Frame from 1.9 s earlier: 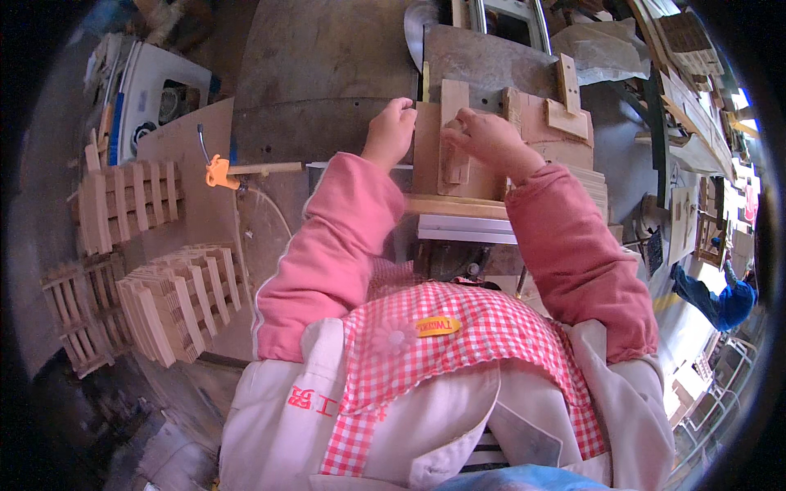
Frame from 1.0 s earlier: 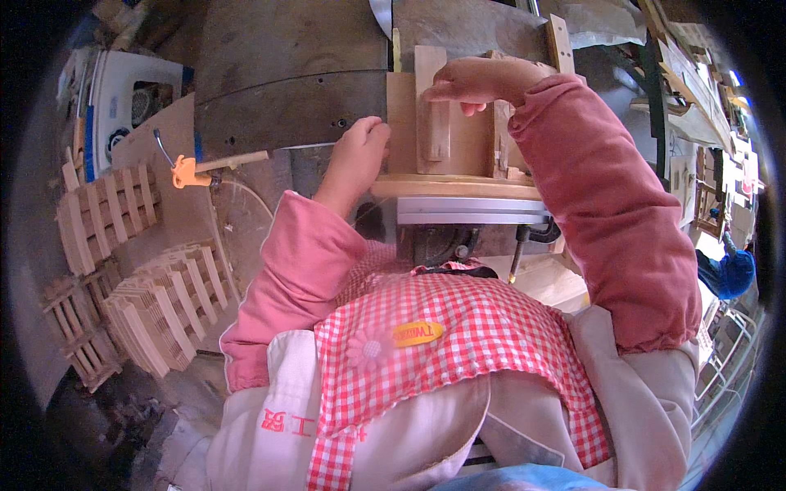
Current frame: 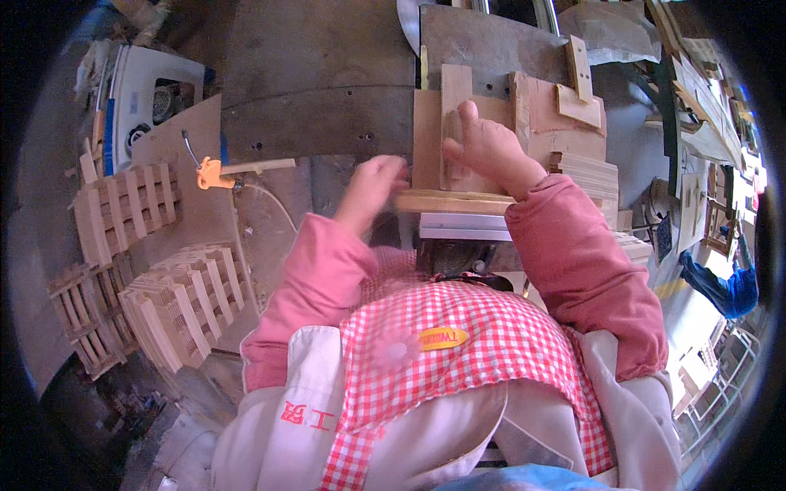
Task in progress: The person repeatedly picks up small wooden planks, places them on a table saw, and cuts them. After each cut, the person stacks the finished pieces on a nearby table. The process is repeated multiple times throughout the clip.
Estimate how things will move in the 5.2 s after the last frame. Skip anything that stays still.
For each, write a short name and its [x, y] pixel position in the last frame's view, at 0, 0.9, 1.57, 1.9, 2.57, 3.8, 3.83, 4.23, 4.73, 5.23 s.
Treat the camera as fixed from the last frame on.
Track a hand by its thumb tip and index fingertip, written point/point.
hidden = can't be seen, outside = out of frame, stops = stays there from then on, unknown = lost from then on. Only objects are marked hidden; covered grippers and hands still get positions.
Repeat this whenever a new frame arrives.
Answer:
wooden push block with handle: [456, 126] [460, 131] [455, 111] [455, 95] [454, 68] [451, 7] [451, 6] outside [460, 51] [558, 112]
bunch of small wooden planks: [434, 142] [432, 140] [433, 125] [434, 111] [434, 87] [435, 32] [435, 32] [436, 23] [433, 71] [462, 143]
sliding saw table with fence and clamped jig: [519, 113] [519, 113] [526, 101] [526, 84] [519, 57] [510, 2] [510, 1] outside [522, 48] [533, 136]
left hand: [399, 158]/[406, 166] [420, 177]/[405, 182] [476, 231]/[491, 195] [479, 216]/[493, 181] [484, 192]/[491, 158] [487, 127]/[493, 93] [487, 125]/[493, 91] [487, 115]/[492, 77] [482, 176]/[489, 140] [470, 246]/[484, 207]
right hand: [447, 142]/[466, 116] [445, 137]/[465, 112] [447, 120]/[469, 102] [447, 105]/[468, 87] [449, 79]/[470, 62] [448, 27]/[468, 14] [448, 26]/[467, 12] [445, 15]/[466, 3] [444, 64]/[466, 49] [540, 120]/[551, 102]

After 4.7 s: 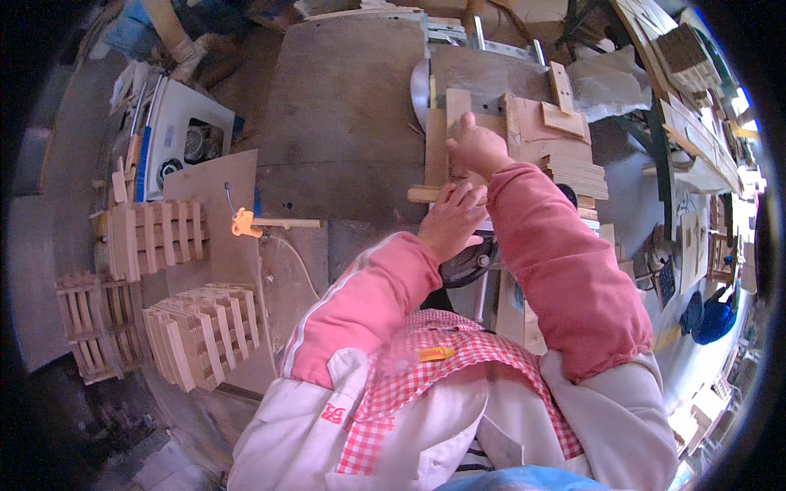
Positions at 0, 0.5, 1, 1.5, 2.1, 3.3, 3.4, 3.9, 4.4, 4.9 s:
wooden push block with handle: [459, 134] [530, 174] [565, 210] [574, 208] stops
bunch of small wooden planks: [440, 147] [462, 212] [458, 223] [455, 218] [458, 226] [449, 225] [447, 222] [445, 225] [456, 225] [200, 309]
sliding saw table with fence and clamped jig: [512, 126] [511, 197] stops
left hand: [480, 241]/[486, 209] [468, 303]/[480, 268] [412, 191]/[406, 190] [420, 195]/[414, 193] [429, 215]/[423, 206] [422, 242]/[407, 238] [427, 256]/[413, 254] [391, 209]/[400, 197] [437, 239]/[427, 221] [201, 349]/[204, 343]
right hand: [450, 140]/[468, 125] [530, 188]/[541, 170] [547, 202]/[552, 182] [465, 179]/[462, 168] [463, 187]/[460, 178] [455, 236]/[450, 214] [455, 234]/[450, 212] [460, 239]/[454, 209] [478, 244]/[470, 224] [479, 246]/[479, 232]

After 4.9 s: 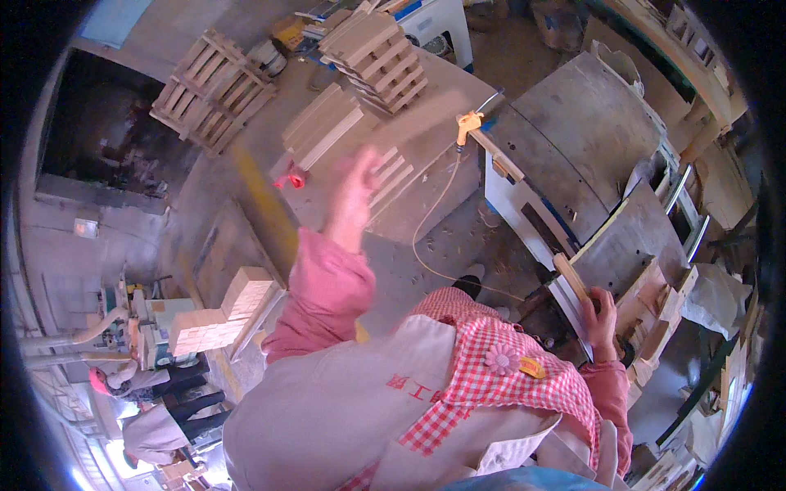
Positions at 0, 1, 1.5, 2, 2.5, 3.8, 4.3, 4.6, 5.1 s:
bunch of small wooden planks: [411, 125] [340, 140] [345, 132] [349, 130] [343, 139] hidden hidden hidden hidden
left hand: [369, 148]/[370, 150] [315, 159]/[308, 170] [336, 150]/[322, 123] [339, 146]/[322, 123] [283, 162]/[273, 157] [584, 297]/[593, 296] [582, 302]/[591, 296] stops
right hand: [588, 299]/[594, 291] [583, 302]/[590, 293] [585, 303]/[591, 294] [585, 303]/[591, 294] [585, 302]/[591, 294] [582, 441]/[582, 436] [597, 446]/[581, 450] [597, 448]/[584, 449] [592, 451]/[580, 451]

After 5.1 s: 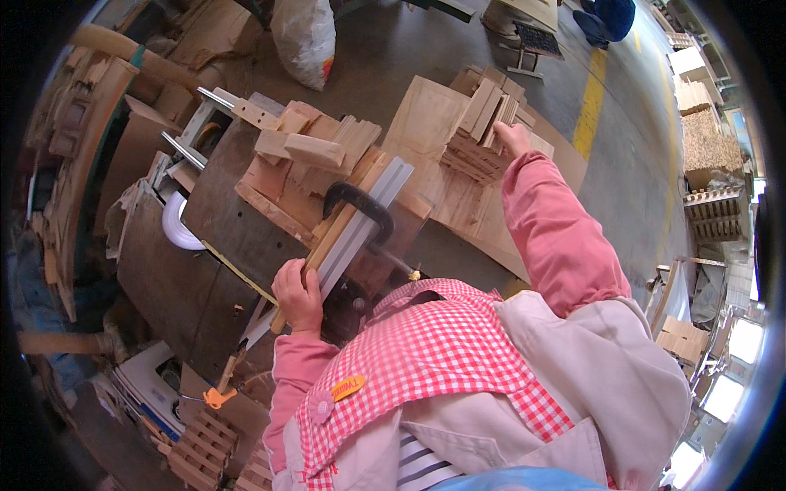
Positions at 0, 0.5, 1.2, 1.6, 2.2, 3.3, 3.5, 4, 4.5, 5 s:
bunch of small wooden planks: [501, 120] [419, 176] [297, 287] [252, 308] [279, 275] [277, 267] [276, 263] [273, 256] stops
left hand: [312, 272]/[303, 261] [313, 270]/[304, 260] [302, 270]/[310, 247] [242, 319]/[243, 290] [226, 339]/[224, 334] [250, 332]/[252, 325] [251, 333]/[253, 325] [255, 330]/[257, 321] [233, 298]/[235, 291] [235, 285]/[239, 282]
right hand: [496, 124]/[500, 137] [448, 199]/[445, 171] [346, 291]/[320, 263] [297, 302]/[281, 285] [295, 262]/[283, 256] [273, 240]/[265, 238] [266, 236]/[258, 235] [256, 225]/[246, 228] [252, 223]/[246, 228] [250, 190]/[238, 192]

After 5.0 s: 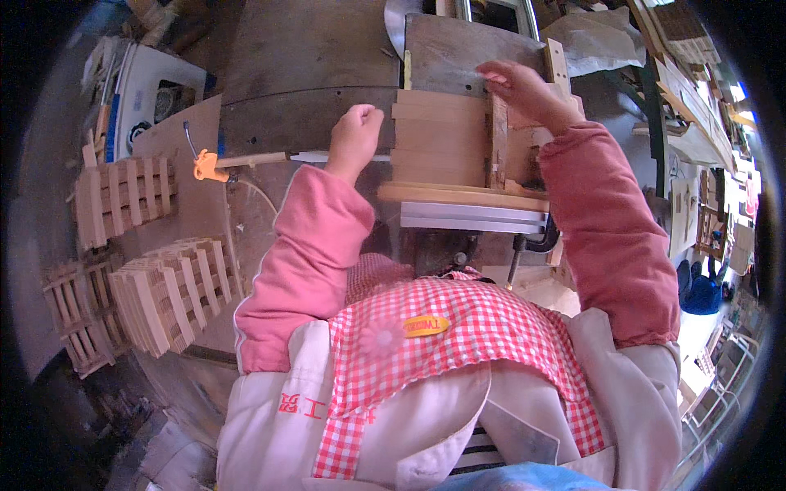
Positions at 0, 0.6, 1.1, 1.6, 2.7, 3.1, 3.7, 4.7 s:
wooden push block with handle: [560, 103] [560, 103] [566, 131] [567, 131] [448, 98] [441, 126] stops
bunch of small wooden planks: [440, 137] [441, 139] [441, 139] [441, 138] [430, 141] [422, 141] stops
left hand: [377, 111]/[372, 111] [390, 100]/[387, 102] [390, 102]/[385, 109] [388, 106]/[385, 104] [399, 110]/[401, 89] [395, 104]/[400, 93] [384, 153]/[384, 150] [397, 162]/[395, 174]
right hand: [490, 86]/[477, 72] [580, 116]/[583, 102] [574, 114]/[580, 104] [566, 128]/[579, 111] [445, 91]/[457, 86] [437, 115]/[448, 115] [435, 112]/[455, 120] [430, 134]/[449, 116]

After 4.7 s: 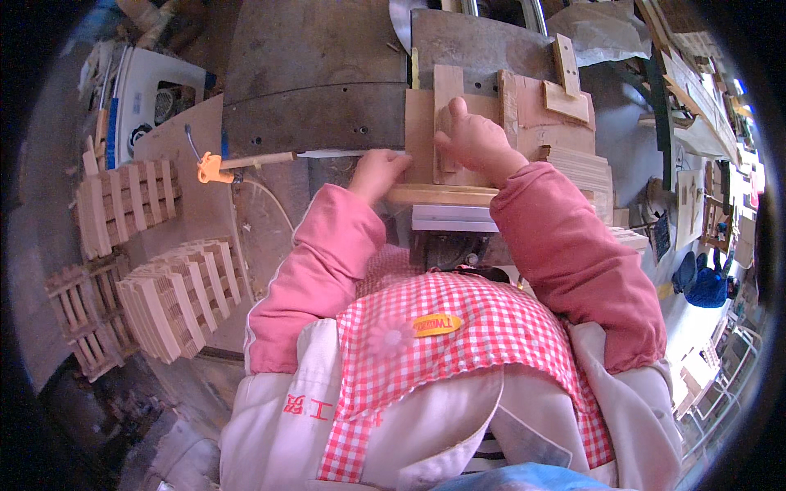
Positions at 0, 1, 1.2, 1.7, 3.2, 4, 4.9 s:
wooden push block with handle: [450, 125] [448, 125] [448, 126] [447, 126] [449, 86] [449, 52] [447, 23]
bunch of small wooden planks: [426, 139] [424, 138] [425, 139] [421, 138] [424, 99] [425, 65] [427, 34]
sliding saw table with fence and clamped jig: [507, 109] [507, 109] [507, 109] [507, 109] [510, 67] [502, 27] outside
left hand: [406, 158]/[404, 171] [395, 95]/[396, 97] [398, 89]/[398, 89] [394, 141]/[398, 140] [471, 201]/[479, 162] [475, 161]/[477, 124] [474, 118]/[479, 83]
right hand: [440, 130]/[458, 111] [442, 136]/[457, 118] [442, 135]/[458, 119] [437, 134]/[455, 113] [438, 96]/[458, 77] [437, 61]/[457, 43] [435, 28]/[454, 13]

